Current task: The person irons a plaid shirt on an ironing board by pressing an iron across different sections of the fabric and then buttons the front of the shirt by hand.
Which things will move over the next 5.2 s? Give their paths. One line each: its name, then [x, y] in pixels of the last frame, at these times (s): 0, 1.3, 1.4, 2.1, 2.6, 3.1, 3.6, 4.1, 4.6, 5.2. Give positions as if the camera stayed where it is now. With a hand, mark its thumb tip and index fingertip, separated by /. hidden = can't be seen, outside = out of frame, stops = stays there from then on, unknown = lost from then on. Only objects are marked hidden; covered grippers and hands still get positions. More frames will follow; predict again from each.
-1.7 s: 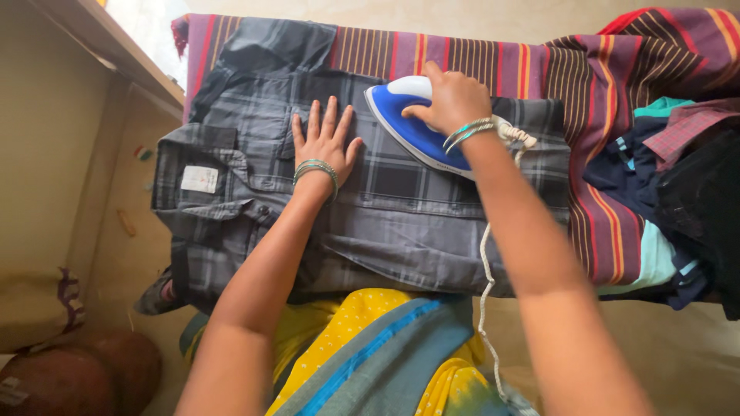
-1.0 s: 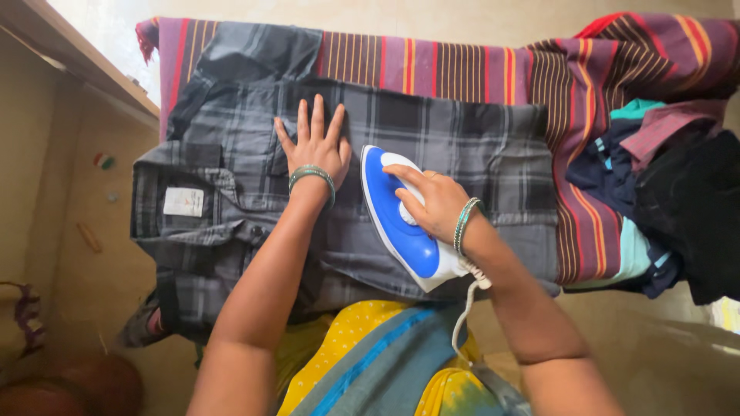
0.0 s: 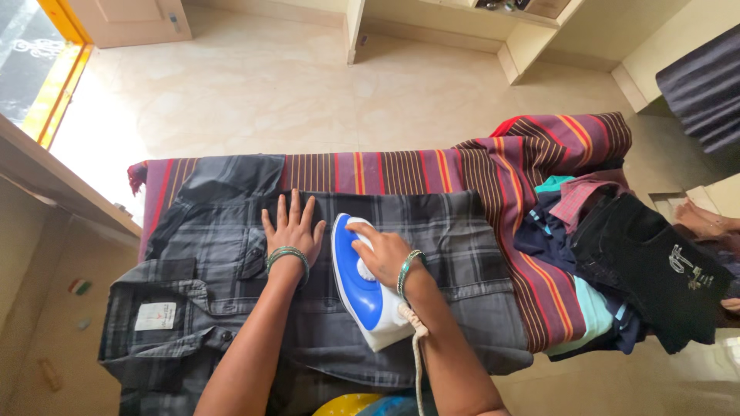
blue and white iron: [370, 281] [381, 261] [385, 262] [381, 243] [393, 264] [395, 249] [440, 278] [373, 281] [302, 289] [404, 277]
grey plaid shirt: [318, 298] [318, 298] [318, 298] [318, 298] [318, 298] [318, 298] [318, 298] [318, 298] [294, 295] [316, 292]
left hand: [323, 223]/[310, 196] [324, 223]/[330, 207] [326, 224]/[327, 200] [350, 218]/[333, 189] [350, 221]/[334, 193] [351, 218]/[336, 187] [345, 211]/[336, 186] [103, 331]/[88, 313] [116, 332]/[71, 325] [135, 321]/[106, 307]
right hand: [354, 242]/[349, 225] [365, 220]/[362, 204] [370, 227]/[367, 210] [372, 213]/[371, 192] [383, 238]/[380, 215] [386, 219]/[381, 194] [448, 281]/[414, 253] [358, 292]/[370, 262] [281, 301]/[298, 268] [391, 284]/[415, 260]

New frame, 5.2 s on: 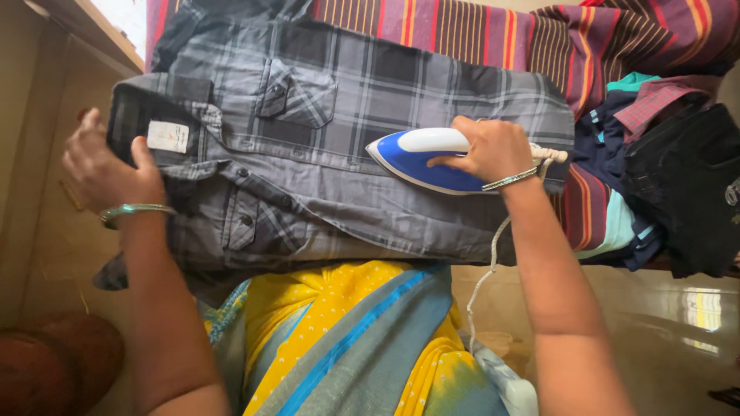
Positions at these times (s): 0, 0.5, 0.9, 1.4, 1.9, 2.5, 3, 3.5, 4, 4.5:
blue and white iron: [445, 158] [451, 138] [458, 117] [467, 130] [482, 114] [459, 169] [452, 125] [459, 124] [467, 124] [488, 134]
left hand: [141, 148]/[105, 125] [389, 153]/[364, 96] [389, 164]/[360, 97] [392, 162]/[361, 92] [393, 157]/[363, 95] [393, 92]/[387, 55] [397, 86]/[396, 52] [413, 89]/[412, 52] [418, 86]/[417, 49] [420, 88]/[420, 51]
right hand: [429, 163]/[463, 141] [433, 131]/[476, 116] [441, 108]/[484, 94] [455, 139]/[487, 115] [470, 97]/[510, 88] [458, 143]/[450, 109] [454, 94]/[450, 57] [460, 95]/[455, 59] [470, 97]/[465, 61] [499, 110]/[499, 77]

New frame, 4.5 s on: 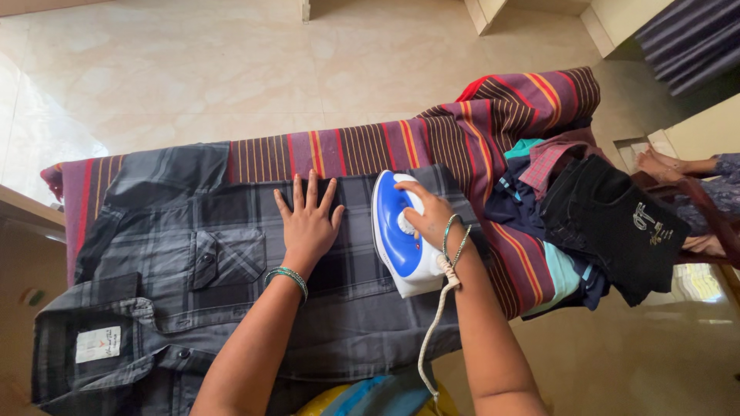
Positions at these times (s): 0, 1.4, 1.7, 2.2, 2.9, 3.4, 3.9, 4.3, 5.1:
blue and white iron: [407, 233] [440, 219] [431, 193] [430, 212] [378, 199] [281, 204] [306, 208] [390, 242] [387, 260]
left hand: [341, 207]/[333, 179] [345, 204]/[335, 176] [345, 208]/[336, 179] [343, 204]/[332, 175] [192, 209]/[167, 179] [91, 291]/[68, 282] [80, 290]/[61, 292] [99, 254]/[82, 261] [109, 241]/[91, 251]
right hand: [408, 213]/[399, 187] [440, 195]/[437, 170] [429, 176]/[421, 135] [419, 195]/[426, 184] [374, 152]/[383, 174] [255, 154]/[273, 173] [286, 163]/[304, 179] [385, 201]/[397, 212] [340, 372]/[330, 329]

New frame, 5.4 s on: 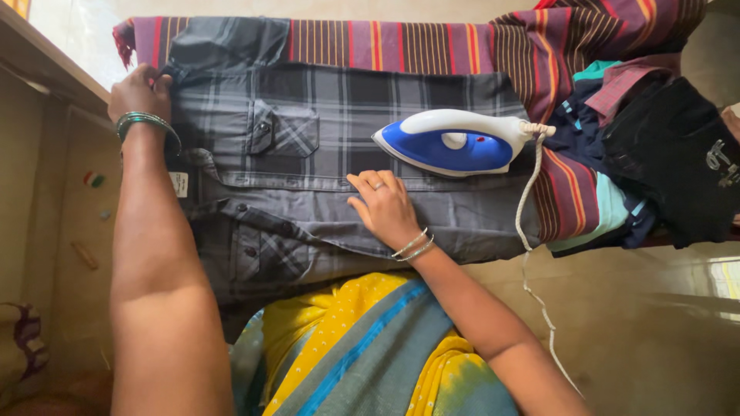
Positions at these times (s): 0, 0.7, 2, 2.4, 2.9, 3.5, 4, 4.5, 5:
blue and white iron: [451, 143] [451, 143] [487, 138] [486, 94] [525, 141] [512, 116] [509, 127] [489, 129] [373, 130]
left hand: [168, 80]/[157, 79] [135, 75]/[133, 75] [412, 130]/[397, 93] [413, 122]/[396, 86] [417, 124]/[397, 85] [425, 136]/[421, 103] [392, 165]/[384, 125] [269, 178]/[237, 144] [245, 184]/[221, 161]
right hand: [350, 202]/[349, 179] [348, 187]/[349, 183] [468, 130]/[483, 100] [471, 69]/[491, 41] [514, 122]/[529, 93] [500, 97]/[519, 66] [494, 117]/[503, 78] [506, 84]/[506, 104] [358, 93]/[366, 112]

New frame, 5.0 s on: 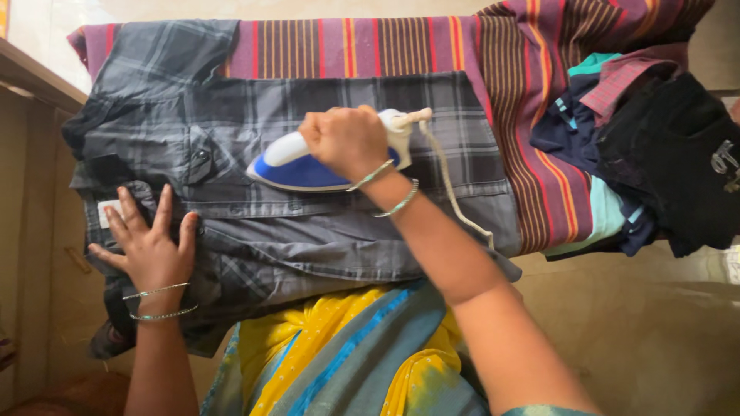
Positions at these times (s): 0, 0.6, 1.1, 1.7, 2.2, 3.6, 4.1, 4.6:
blue and white iron: [326, 155] [414, 143] [277, 173] [442, 142] [251, 173] [276, 197] [450, 147] [319, 187]
grey plaid shirt: [291, 202] [291, 202] [284, 205] [276, 199] [280, 202] [284, 207] [286, 198] [284, 204]
left hand: [195, 214]/[169, 190] [80, 227]/[50, 216] [43, 218]/[44, 224] [38, 229]/[44, 238] [37, 227]/[41, 235] [125, 214]/[94, 188] [130, 213]/[109, 185] [121, 213]/[98, 187]
right hand: [305, 115]/[320, 133] [423, 94]/[434, 111] [257, 126]/[282, 139] [456, 97]/[466, 114] [225, 131]/[250, 142] [252, 159]/[272, 173] [466, 98]/[473, 116] [312, 151]/[325, 162]

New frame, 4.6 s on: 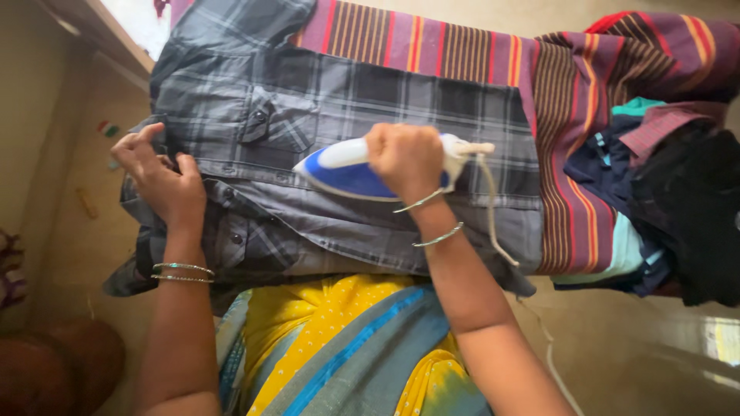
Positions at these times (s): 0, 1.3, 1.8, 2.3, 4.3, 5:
blue and white iron: [372, 168] [357, 119] [347, 120] [370, 95] [639, 68] [639, 68]
left hand: [179, 161]/[164, 131] [269, 124]/[243, 88] [252, 124]/[231, 79] [277, 126]/[256, 97] [316, 102]/[303, 72] [332, 120]/[318, 85]
right hand: [374, 132]/[381, 145] [364, 66]/[375, 86] [350, 72]/[363, 90] [381, 33]/[386, 63] [355, 119]/[358, 86] [503, 163]/[517, 145]

